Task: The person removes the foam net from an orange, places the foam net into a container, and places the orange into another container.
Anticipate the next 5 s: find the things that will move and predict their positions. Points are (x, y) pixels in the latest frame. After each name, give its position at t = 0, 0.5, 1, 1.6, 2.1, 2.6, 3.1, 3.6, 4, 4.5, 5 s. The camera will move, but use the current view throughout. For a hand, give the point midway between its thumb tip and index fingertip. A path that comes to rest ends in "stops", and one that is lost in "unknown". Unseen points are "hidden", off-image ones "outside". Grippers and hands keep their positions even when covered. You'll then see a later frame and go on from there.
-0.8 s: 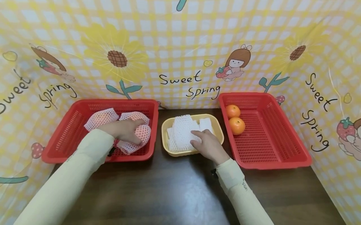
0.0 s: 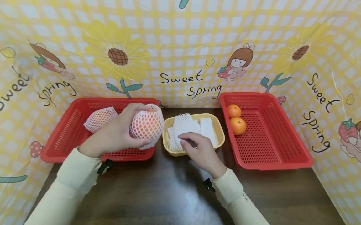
orange: (146, 124) (165, 134) (160, 129) (169, 134) (175, 136) (182, 138) (184, 142) (184, 143) (197, 137) (235, 118) (255, 103)
white foam net: (148, 126) (167, 136) (163, 129) (170, 135) (174, 137) (177, 138) (175, 142) (173, 142) (165, 137) (163, 145) (163, 150)
left hand: (144, 125) (158, 136) (153, 130) (160, 136) (163, 139) (166, 139) (163, 140) (158, 139) (146, 129) (147, 137) (147, 140)
right hand: (174, 140) (174, 143) (173, 143) (178, 137) (176, 137) (179, 137) (176, 141) (179, 140) (193, 130) (228, 110) (246, 98)

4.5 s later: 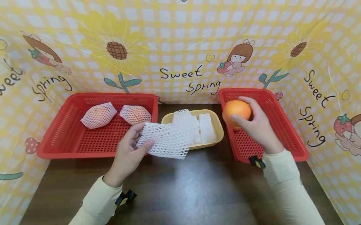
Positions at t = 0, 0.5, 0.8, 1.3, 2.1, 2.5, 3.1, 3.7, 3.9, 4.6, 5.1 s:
orange: (236, 113) (255, 99) (245, 109) (244, 136) (241, 137) stops
white foam net: (164, 141) (164, 145) (161, 146) (162, 147) (160, 146) (163, 146) (166, 146) (183, 163) (182, 162) (187, 138) (185, 128)
left hand: (147, 133) (148, 136) (146, 137) (146, 137) (145, 138) (147, 138) (150, 136) (176, 138) (174, 135) (175, 133) (172, 124)
right hand: (228, 106) (245, 95) (235, 107) (231, 132) (228, 135) (232, 135) (235, 124) (186, 157) (184, 159) (186, 133) (186, 126)

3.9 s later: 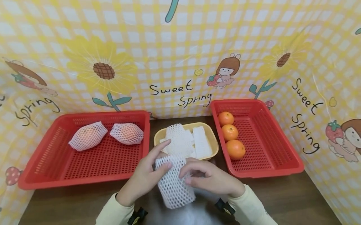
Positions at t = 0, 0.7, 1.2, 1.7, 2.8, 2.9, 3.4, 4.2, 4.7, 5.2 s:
white foam net: (175, 181) (183, 151) (181, 139) (189, 129) (195, 136) (194, 136) (188, 136) (196, 134) (191, 129) (191, 129)
white foam net: (126, 133) (126, 133) (126, 133) (126, 133) (126, 133) (126, 133) (126, 133) (134, 135) (134, 137) (134, 131)
left hand: (166, 151) (168, 149) (165, 139) (175, 131) (185, 141) (185, 140) (155, 130) (130, 129) (131, 134) (129, 131)
right hand: (177, 177) (179, 149) (179, 140) (192, 128) (193, 144) (193, 142) (191, 135) (191, 138) (188, 140) (183, 140)

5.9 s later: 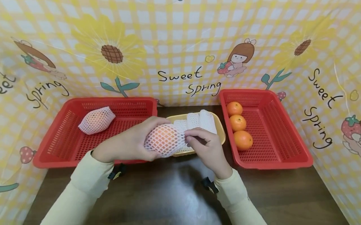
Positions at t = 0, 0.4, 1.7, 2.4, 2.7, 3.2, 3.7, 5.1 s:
orange: (164, 139) (170, 144) (185, 146) (193, 138) (198, 138) (222, 124) (246, 104) (250, 108)
white foam net: (166, 139) (172, 146) (180, 147) (161, 138) (150, 137) (149, 140) (152, 145) (153, 151)
left hand: (160, 138) (168, 143) (164, 145) (142, 136) (131, 134) (132, 136) (135, 139) (135, 143)
right hand: (179, 137) (179, 144) (181, 145) (188, 136) (192, 135) (215, 120) (235, 100) (242, 105)

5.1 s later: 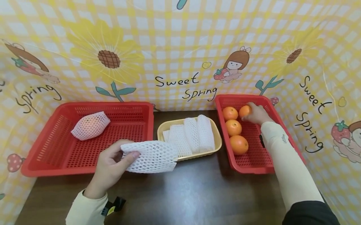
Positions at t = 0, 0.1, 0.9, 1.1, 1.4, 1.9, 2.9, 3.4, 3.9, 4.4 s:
white foam net: (150, 157) (150, 158) (154, 159) (154, 159) (158, 160) (167, 171) (178, 162) (174, 149) (178, 134) (176, 135)
left hand: (132, 149) (132, 150) (136, 151) (137, 152) (141, 152) (155, 155) (158, 148) (167, 143) (169, 134) (168, 143)
right hand: (237, 110) (236, 111) (236, 110) (239, 106) (235, 104) (195, 131) (174, 147) (176, 138) (178, 132) (174, 138)

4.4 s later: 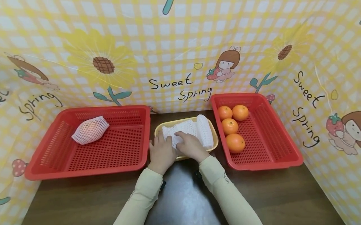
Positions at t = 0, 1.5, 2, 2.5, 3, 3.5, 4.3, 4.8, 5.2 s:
orange: (91, 130) (91, 130) (98, 126) (103, 124) (112, 126) (117, 121) (144, 152) (152, 156) (155, 157)
white foam net: (91, 130) (91, 130) (99, 126) (105, 124) (114, 126) (119, 121) (149, 151) (156, 156) (159, 159)
left hand: (165, 143) (120, 132) unknown
right hand: (171, 138) (167, 140) (165, 147) (164, 151) (165, 152) (164, 151) (166, 147) (170, 152) (164, 163)

